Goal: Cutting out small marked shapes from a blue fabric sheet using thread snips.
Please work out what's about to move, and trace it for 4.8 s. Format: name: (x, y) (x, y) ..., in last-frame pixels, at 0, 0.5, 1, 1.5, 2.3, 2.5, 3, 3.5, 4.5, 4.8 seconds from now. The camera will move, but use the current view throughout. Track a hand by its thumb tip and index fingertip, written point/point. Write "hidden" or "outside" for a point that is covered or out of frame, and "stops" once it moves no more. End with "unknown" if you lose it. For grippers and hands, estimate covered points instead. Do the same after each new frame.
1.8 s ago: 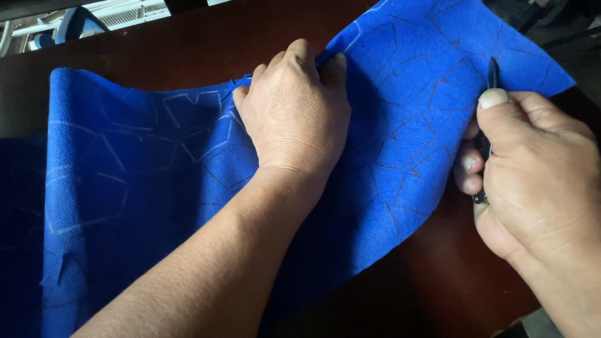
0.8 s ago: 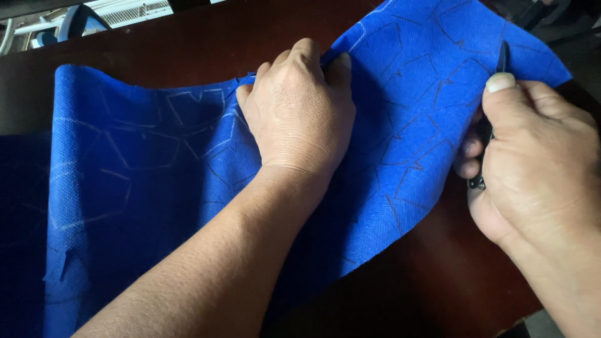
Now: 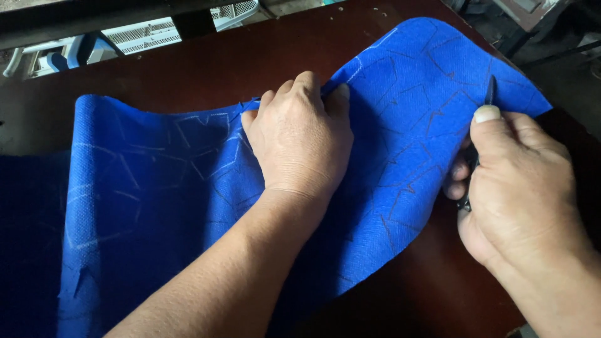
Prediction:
black thread snips: (478, 144) (476, 142) (475, 144) (475, 146) (478, 134) (476, 133) (474, 132) (475, 130) (569, 223) (550, 139)
large marked blue fabric sheet: (260, 197) (259, 198) (259, 199) (259, 198) (258, 195) (259, 196) (258, 195) (257, 196) (268, 225) (269, 224)
left hand: (341, 91)/(321, 106) (341, 91)/(321, 107) (340, 91)/(321, 108) (340, 91)/(321, 106) (340, 91)/(321, 107) (341, 91)/(322, 107) (340, 91)/(323, 106) (342, 91)/(323, 108) (389, 149)/(362, 127) (403, 171)/(380, 142)
right hand: (482, 106)/(476, 134) (482, 105)/(476, 132) (480, 109)/(475, 135) (478, 111)/(475, 137) (486, 94)/(476, 120) (481, 92)/(478, 126) (480, 91)/(471, 120) (479, 88)/(475, 117) (528, 194)/(538, 207) (512, 147)/(520, 127)

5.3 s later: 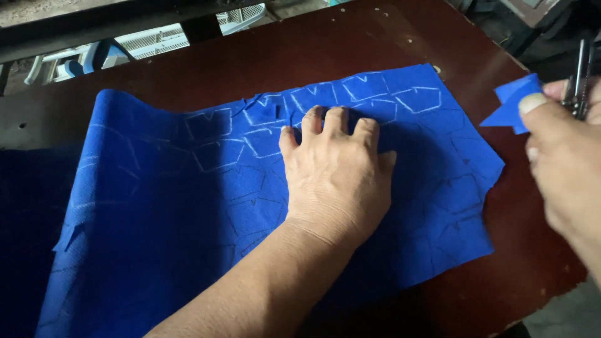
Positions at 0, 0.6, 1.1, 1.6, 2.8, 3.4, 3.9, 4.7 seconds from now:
black thread snips: (578, 92) (463, 155) (459, 144) (471, 139) (456, 159) (448, 155) (455, 156) (447, 155)
small blue fabric piece: (515, 103) (438, 136) (407, 151) (402, 129) (387, 67) (409, 82) (412, 88) (411, 94)
left hand: (393, 157)/(371, 135) (418, 123)/(399, 141) (396, 121)/(391, 130) (397, 123)/(376, 128) (384, 79)/(375, 86) (405, 86)/(387, 99) (405, 92)/(391, 102) (407, 89)/(392, 108)
right hand: (532, 99)/(548, 94) (443, 117)/(419, 128) (421, 140)/(423, 130) (431, 129)/(444, 125) (452, 123)/(423, 125) (446, 112)/(418, 129) (455, 112)/(426, 129) (443, 116)/(436, 144)

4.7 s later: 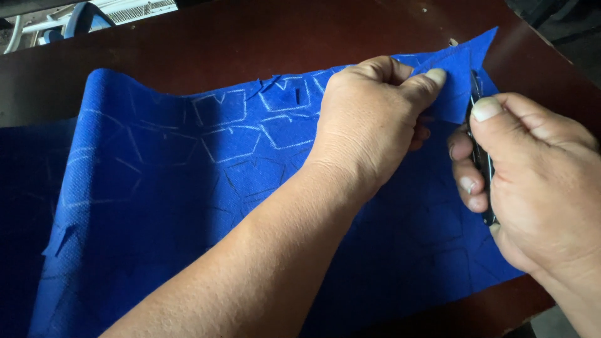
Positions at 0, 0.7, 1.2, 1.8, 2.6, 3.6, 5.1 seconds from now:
black thread snips: (481, 150) (481, 151) (480, 150) (481, 151) (482, 149) (484, 149) (522, 132)
small blue fabric piece: (451, 78) (450, 78) (452, 79) (452, 80) (456, 85) (452, 79) (446, 116)
left hand: (442, 72)/(423, 95) (441, 69)/(424, 94) (444, 71)/(427, 96) (443, 71)/(426, 99) (449, 74)/(425, 101) (446, 69)/(426, 98) (427, 119)/(449, 100)
right hand: (478, 104)/(469, 137) (479, 105)/(467, 140) (477, 104)/(468, 140) (476, 103)/(470, 138) (477, 101)/(474, 139) (482, 104)/(474, 140) (497, 84)/(488, 84)

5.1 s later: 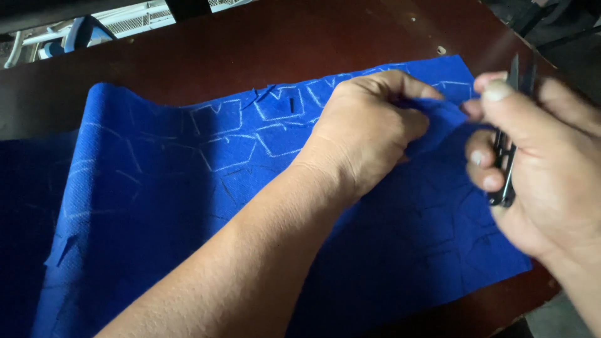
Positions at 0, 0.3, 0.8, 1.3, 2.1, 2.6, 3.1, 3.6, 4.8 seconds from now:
black thread snips: (510, 136) (510, 125) (483, 152) (477, 151) (477, 154) stops
small blue fabric piece: (437, 122) (437, 97) (420, 80) (411, 71) (418, 76) (416, 75) (416, 74) (424, 80) (428, 83)
left hand: (418, 125)/(439, 106) (453, 104)/(420, 106) (413, 83)/(411, 91) (413, 76)/(399, 84) (422, 78)/(402, 96) (419, 77)/(400, 94) (421, 77)/(400, 95) (430, 84)/(412, 98) (435, 89)/(412, 101)
right hand: (484, 91)/(476, 91) (464, 108)/(482, 92) (480, 114)/(450, 129) (472, 109)/(440, 112) (464, 110)/(438, 130) (463, 111)/(435, 131) (461, 110)/(437, 133) (460, 111)/(437, 136) (460, 112)/(448, 140)

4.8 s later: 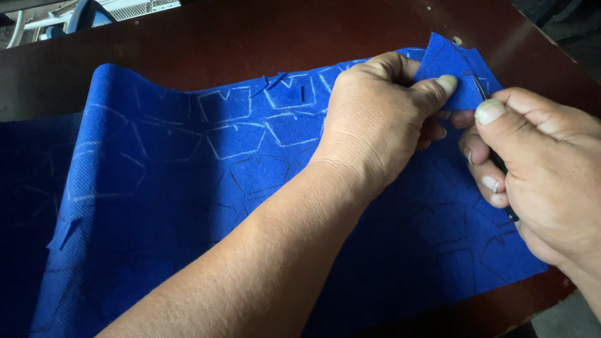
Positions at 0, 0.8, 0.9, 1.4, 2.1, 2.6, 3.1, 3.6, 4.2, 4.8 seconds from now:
black thread snips: (495, 150) (514, 138) (512, 137) (506, 140) (485, 151) stops
small blue fabric piece: (450, 72) (454, 87) (460, 101) (451, 59) (450, 48) (445, 44) (443, 45) (457, 56) stops
left hand: (456, 79)/(432, 91) (448, 127)/(444, 105) (454, 138)/(451, 122) (434, 78)/(422, 81) (445, 63)/(418, 79) (440, 60)/(413, 83) (439, 66)/(412, 76) (444, 76)/(423, 86) stops
right hand: (480, 105)/(466, 134) (473, 116)/(473, 102) (468, 125)/(473, 108) (518, 89)/(467, 108) (495, 100)/(446, 122) (483, 101)/(441, 127) (490, 99)/(445, 124) (488, 96)/(445, 124) (479, 96)/(446, 126) (478, 98)/(446, 131)

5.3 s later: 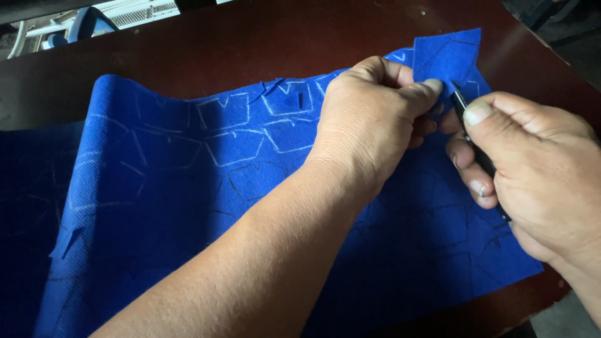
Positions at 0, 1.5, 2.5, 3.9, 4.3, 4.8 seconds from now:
black thread snips: (480, 153) (503, 140) (480, 148) stops
small blue fabric piece: (445, 63) (442, 79) (442, 79) (446, 94) stops
left hand: (438, 82)/(413, 89) (432, 85)/(411, 88) (436, 83)/(427, 85) (451, 92)/(436, 101) stops
right hand: (469, 103)/(445, 131) (510, 95)/(475, 121) (476, 108)/(447, 129) (468, 105)/(462, 146) stops

